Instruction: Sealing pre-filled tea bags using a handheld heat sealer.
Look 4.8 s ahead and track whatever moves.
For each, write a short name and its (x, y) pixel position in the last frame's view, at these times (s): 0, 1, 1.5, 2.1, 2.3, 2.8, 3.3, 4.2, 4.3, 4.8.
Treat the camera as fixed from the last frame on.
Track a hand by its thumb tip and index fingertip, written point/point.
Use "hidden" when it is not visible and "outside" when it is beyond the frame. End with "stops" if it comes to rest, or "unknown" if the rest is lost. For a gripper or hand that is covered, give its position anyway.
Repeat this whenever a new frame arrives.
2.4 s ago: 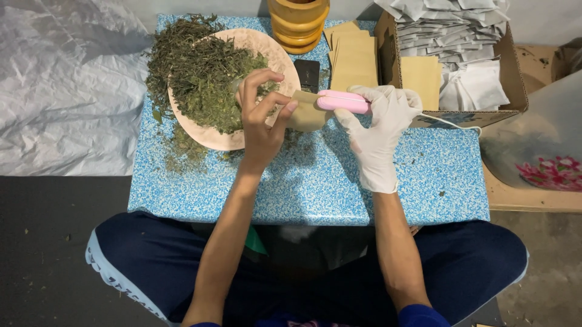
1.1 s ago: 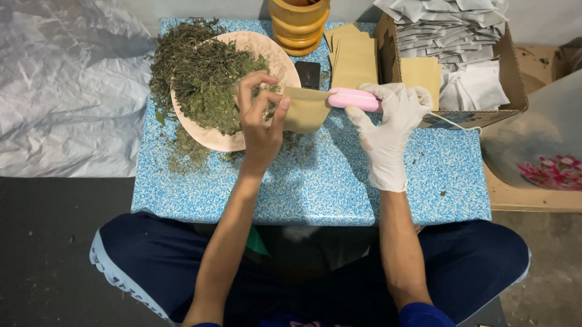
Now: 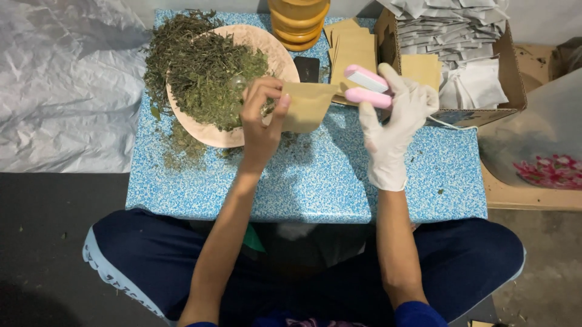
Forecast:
pink handheld heat sealer: (368, 88) (328, 101) (326, 103) stops
brown paper tea bag: (306, 105) (314, 113) (314, 117) (313, 119) stops
left hand: (289, 93)/(288, 101) (309, 104)/(308, 107) (311, 108)/(308, 109) (312, 107)/(310, 111) (313, 108)/(310, 114) (316, 109)/(310, 116) stops
right hand: (355, 101)/(379, 65) (309, 120)/(343, 78) (308, 123)/(342, 77) (310, 123)/(339, 77) (311, 125)/(337, 89) (309, 127)/(338, 97) (309, 129)/(336, 98) (313, 116)/(336, 93) stops

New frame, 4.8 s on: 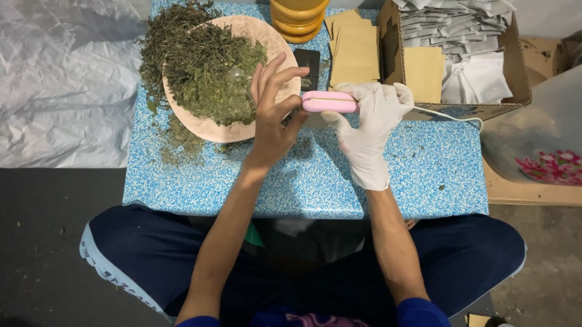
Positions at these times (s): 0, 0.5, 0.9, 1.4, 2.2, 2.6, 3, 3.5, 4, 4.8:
pink handheld heat sealer: (329, 102) (331, 101) (334, 101) (337, 99) (342, 97) (348, 95) (352, 93) (357, 92) (376, 85) (344, 98)
brown paper tea bag: (316, 116) (316, 116) (316, 115) (316, 114) (312, 109) (308, 107) (304, 104) (304, 101) (283, 90) (325, 119)
left hand: (320, 107)/(311, 111) (317, 106)/(309, 112) (317, 104)/(308, 112) (316, 104)/(307, 112) (311, 99)/(301, 108) (302, 93)/(295, 104) (296, 90)/(289, 101) (294, 89)/(288, 100) (269, 82)/(267, 89) (311, 109)/(311, 108)
right hand: (317, 110)/(342, 86) (316, 109)/(343, 85) (319, 109)/(345, 85) (320, 106)/(347, 84) (322, 106)/(355, 83) (331, 103)/(359, 80) (334, 97)/(362, 78) (341, 96)/(367, 79) (358, 96)/(384, 74) (330, 105)/(353, 81)

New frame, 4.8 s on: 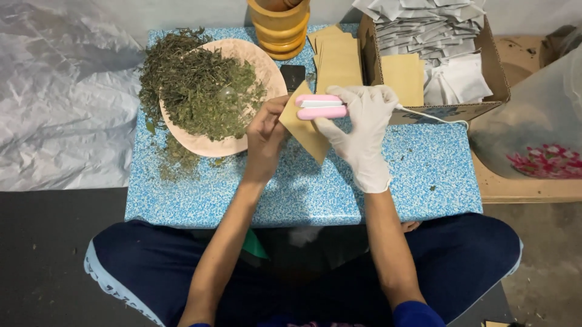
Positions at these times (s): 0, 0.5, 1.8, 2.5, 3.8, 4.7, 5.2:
pink handheld heat sealer: (322, 107) (312, 115) (318, 108) (311, 110) (310, 112) (303, 119) (310, 112)
brown paper tea bag: (306, 127) (313, 141) (295, 119) (297, 126) stops
left hand: (291, 119)/(293, 119) (299, 130)/(298, 86) (286, 113)/(285, 109) (291, 114)/(291, 117) (292, 115)/(291, 117) (301, 127)/(299, 110) (297, 117)/(297, 111)
right hand: (309, 114)/(329, 90) (298, 125)/(313, 93) (307, 121)/(325, 96) (292, 126)/(316, 90) (297, 130)/(319, 100) (290, 139)/(308, 105) (294, 125)/(316, 101)

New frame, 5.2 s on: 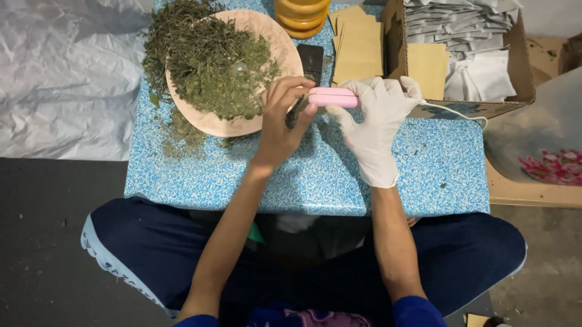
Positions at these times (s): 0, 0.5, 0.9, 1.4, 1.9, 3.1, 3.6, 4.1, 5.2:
pink handheld heat sealer: (334, 97) (333, 98) (335, 98) (336, 98) (338, 95) (350, 91) (355, 88) (378, 81) (332, 94)
brown paper tea bag: (316, 114) (318, 117) (317, 116) (315, 115) (312, 114) (310, 106) (307, 105) (290, 96) (314, 115)
left hand: (319, 102)/(318, 96) (318, 99)/(306, 107) (316, 98)/(305, 108) (315, 99)/(303, 108) (312, 97)/(301, 106) (305, 96)/(296, 106) (302, 94)/(294, 105) (274, 87)/(271, 98) (313, 101)/(304, 108)
right hand: (317, 111)/(340, 86) (317, 112)/(339, 87) (318, 113)/(341, 87) (319, 114)/(341, 87) (324, 110)/(345, 86) (333, 102)/(356, 81) (337, 99)/(363, 80) (357, 88)/(384, 72) (313, 111)/(340, 68)

